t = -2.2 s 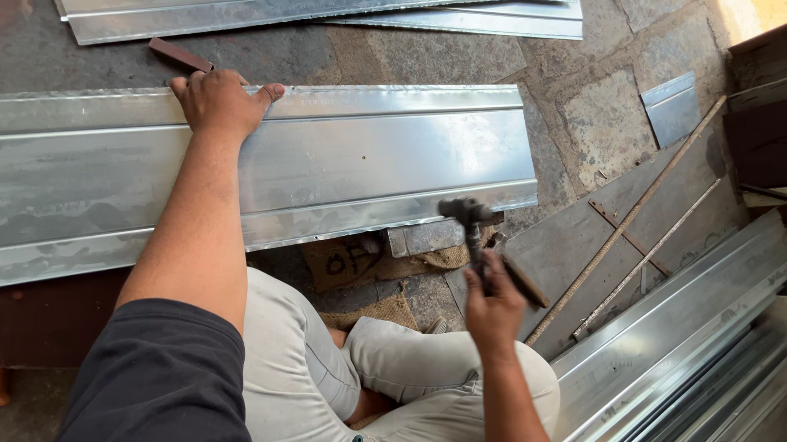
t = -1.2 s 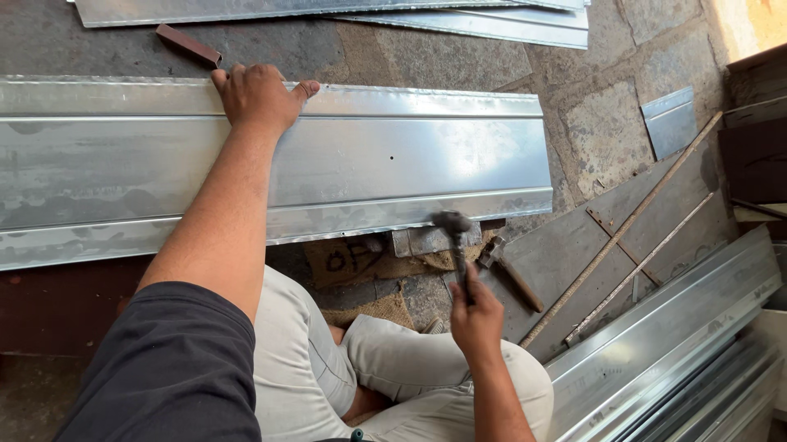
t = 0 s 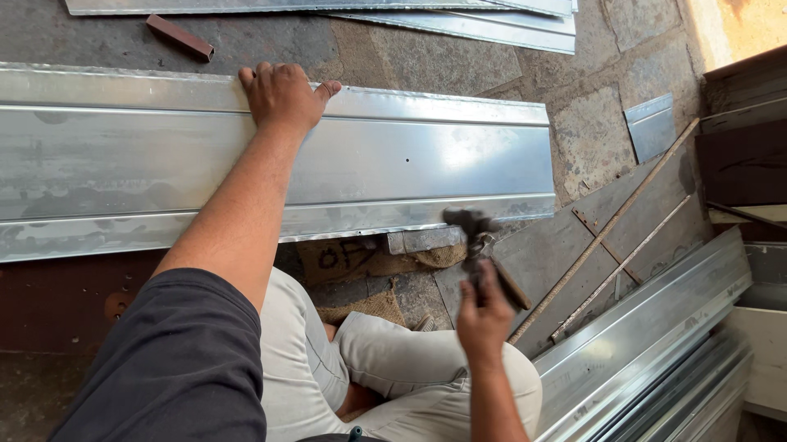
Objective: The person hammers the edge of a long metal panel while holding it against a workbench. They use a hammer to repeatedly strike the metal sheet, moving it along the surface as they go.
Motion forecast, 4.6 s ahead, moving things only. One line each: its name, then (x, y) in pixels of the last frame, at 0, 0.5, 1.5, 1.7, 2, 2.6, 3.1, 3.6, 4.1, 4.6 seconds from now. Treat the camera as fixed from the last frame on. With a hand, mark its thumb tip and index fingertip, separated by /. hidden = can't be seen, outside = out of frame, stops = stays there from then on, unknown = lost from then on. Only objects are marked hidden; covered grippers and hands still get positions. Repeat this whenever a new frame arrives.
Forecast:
long galvanized metal panel: (268, 162) (275, 164) (278, 160) (281, 157) (286, 159) (286, 165) (284, 167) (284, 162) stops
ball-peen hammer with metal handle: (475, 255) (455, 262) (694, 342) (458, 256) (695, 334) (692, 323) (620, 257) (529, 244) (493, 248) (464, 256)
left hand: (342, 88)/(302, 95) (349, 88)/(311, 95) (304, 92)/(259, 91) (308, 90)/(264, 90) (315, 92)/(270, 92) (320, 95)/(273, 92) (317, 96)/(275, 95) (282, 94)/(238, 84) (288, 90)/(245, 88) (296, 85)/(252, 86)
right hand: (476, 281)/(496, 260) (471, 296)/(494, 274) (608, 323)/(641, 310) (478, 288)/(489, 267) (621, 331)/(657, 313) (628, 317)/(670, 303) (572, 290)/(602, 270) (512, 286)/(534, 263) (485, 283)/(503, 262) (458, 289)/(474, 268)

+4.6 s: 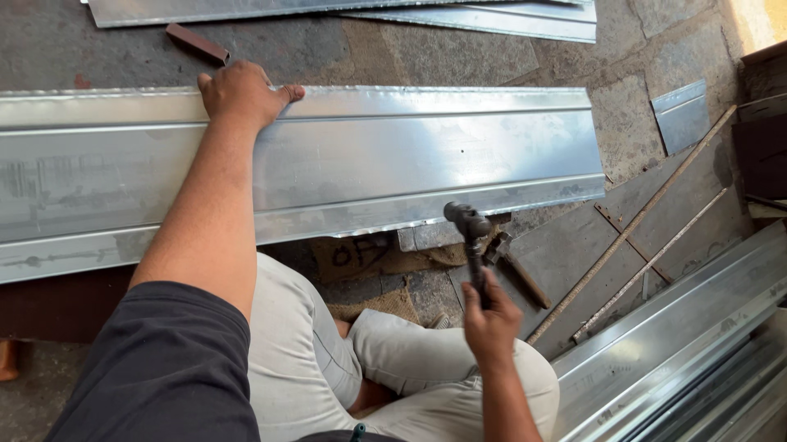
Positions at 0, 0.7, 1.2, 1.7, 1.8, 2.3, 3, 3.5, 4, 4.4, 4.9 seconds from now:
long galvanized metal panel: (299, 165) (306, 166) (304, 167) (315, 161) (316, 170) (318, 162) (332, 153) (336, 152) (360, 142) (369, 148) (370, 164)
ball-peen hammer with metal handle: (475, 255) (571, 256) (462, 254) (482, 250) (488, 241) (452, 248) (495, 236) (460, 242) (477, 237) (641, 266) (469, 251)
left hand: (305, 94)/(265, 98) (303, 93)/(264, 97) (271, 98)/(224, 109) (290, 91)/(243, 105) (292, 89)/(246, 103) (300, 88)/(253, 101) (298, 84)/(258, 84) (270, 86)/(223, 91) (314, 68)/(257, 82) (331, 74)/(278, 90) (325, 97)/(298, 85)
right hand: (469, 288)/(485, 267) (542, 288)/(565, 268) (466, 263)/(485, 243) (476, 262)/(493, 247) (476, 265)/(496, 240) (461, 264)/(476, 248) (487, 251)/(500, 232) (462, 254)/(471, 240) (483, 254)/(490, 242) (586, 271)/(594, 245) (463, 263)/(476, 249)

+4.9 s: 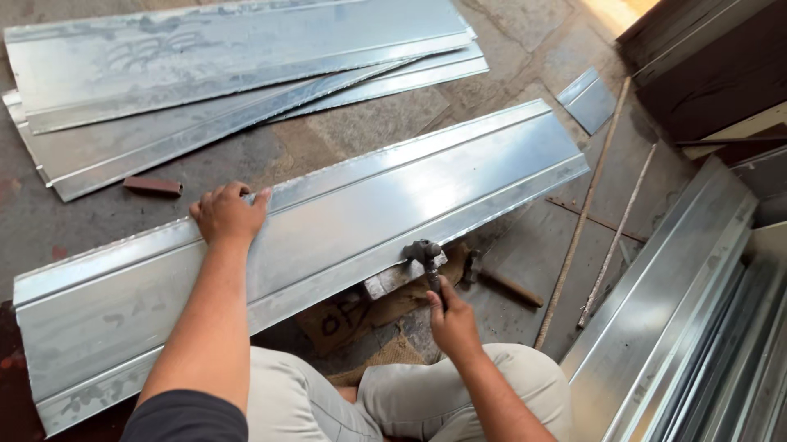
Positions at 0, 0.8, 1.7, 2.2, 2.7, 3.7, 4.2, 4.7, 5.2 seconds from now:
long galvanized metal panel: (322, 236) (362, 245) (362, 245) (362, 245) (362, 245) (344, 215) (343, 214) (337, 216) (335, 218)
ball-peen hammer with metal handle: (433, 277) (458, 312) (488, 333) (477, 330) (464, 326) (454, 313) (670, 321) (433, 254) (434, 261)
left hand: (269, 196)/(245, 194) outside outside/(365, 439) outside/(386, 438) (321, 290)/(302, 292) (322, 273)/(351, 249) (302, 281)/(335, 243) (298, 272)/(331, 243) (307, 271)/(336, 243)
right hand: (431, 290)/(439, 274) (450, 302)/(449, 305) (484, 315)/(487, 325) (470, 315)/(471, 326) (455, 321)/(458, 324) (443, 309)/(445, 312) (617, 344)/(614, 329) (448, 284)/(448, 274) (455, 284)/(459, 271)

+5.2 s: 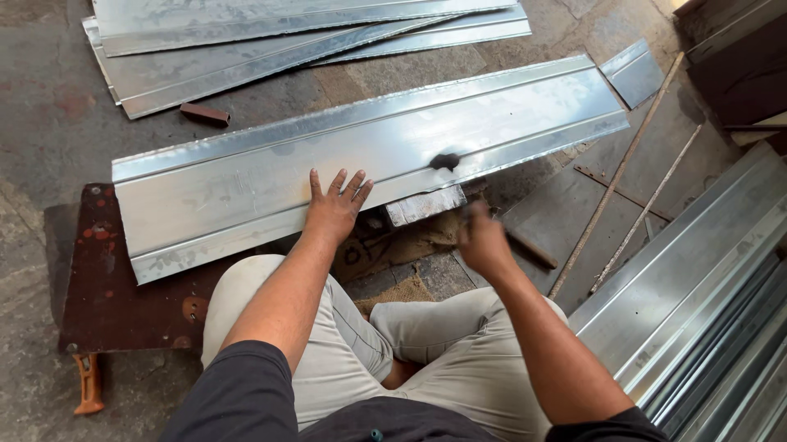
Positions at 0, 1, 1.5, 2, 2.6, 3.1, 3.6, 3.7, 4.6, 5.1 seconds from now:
long galvanized metal panel: (371, 153) (383, 155) (373, 157) (374, 159) (378, 157) (394, 152) (391, 152) (387, 154) stops
ball-peen hammer with metal handle: (461, 190) (675, 209) (684, 168) (528, 148) (544, 153) (445, 208) (442, 213) (419, 215) (546, 229) (565, 214)
left hand: (343, 203)/(370, 181) (359, 202)/(381, 180) (358, 206)/(375, 178) (356, 202)/(372, 171) (357, 202)/(372, 172) (360, 204)/(370, 190) (353, 208)/(358, 218) (352, 212)/(358, 219) (352, 219)/(356, 223) (353, 219)/(355, 222)
right hand: (480, 212)/(484, 201) (573, 182)/(581, 189) (630, 180)/(619, 181) (520, 203)/(510, 205) (518, 204)/(509, 215) (442, 238)/(445, 245) (435, 230)/(443, 231) (426, 223)/(431, 234) (517, 245)/(496, 227) (539, 240)/(508, 219)

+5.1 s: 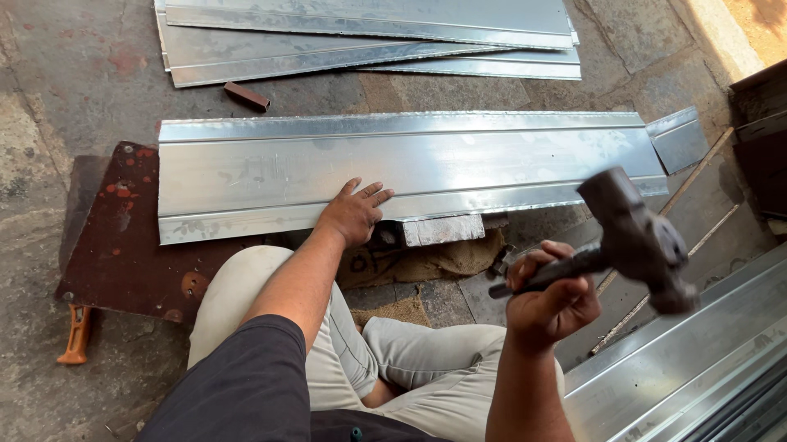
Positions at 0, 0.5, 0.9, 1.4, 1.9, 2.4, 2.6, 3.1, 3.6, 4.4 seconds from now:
ball-peen hammer with metal handle: (588, 262) (563, 238) (458, 225) (450, 239) (467, 236) (496, 245) (483, 224) (466, 231) (470, 236) (577, 218)
left hand: (370, 223)/(370, 227) (360, 222)/(363, 226) (360, 221)/(361, 226) (354, 218)/(358, 226) (348, 220)/(353, 226) (346, 221)/(353, 226) (347, 221)/(351, 226) (346, 219)/(351, 224) (348, 221)/(353, 229) (335, 218)/(347, 223)
right hand: (557, 282)/(528, 255) (544, 272)/(522, 253) (462, 244)/(453, 252) (455, 249)/(450, 251) (462, 257)/(462, 252) (484, 259)/(482, 250) (484, 248)/(483, 237) (464, 251)/(465, 248) (483, 245)/(488, 240) (556, 253)/(542, 244)

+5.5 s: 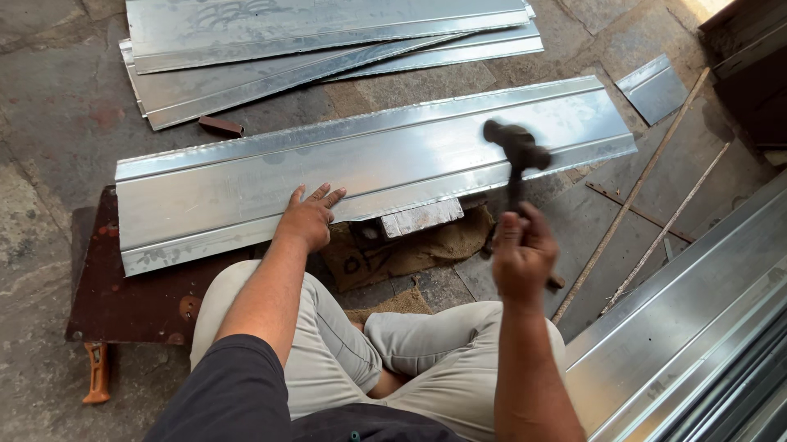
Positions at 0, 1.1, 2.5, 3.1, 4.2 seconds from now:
long galvanized metal panel: (374, 166) (373, 166) (417, 158) (402, 157) (445, 155)
ball-peen hammer with metal handle: (515, 187) (478, 205) (451, 221) (468, 218) (697, 276)
left hand: (318, 228)/(330, 231) (319, 229)/(328, 231) (179, 200)/(144, 213) (178, 161)/(163, 189) (253, 150)/(238, 180)
right hand: (508, 223)/(503, 215) (468, 228)/(466, 230) (450, 236)/(453, 240) (464, 231)/(466, 240) (683, 290)/(654, 267)

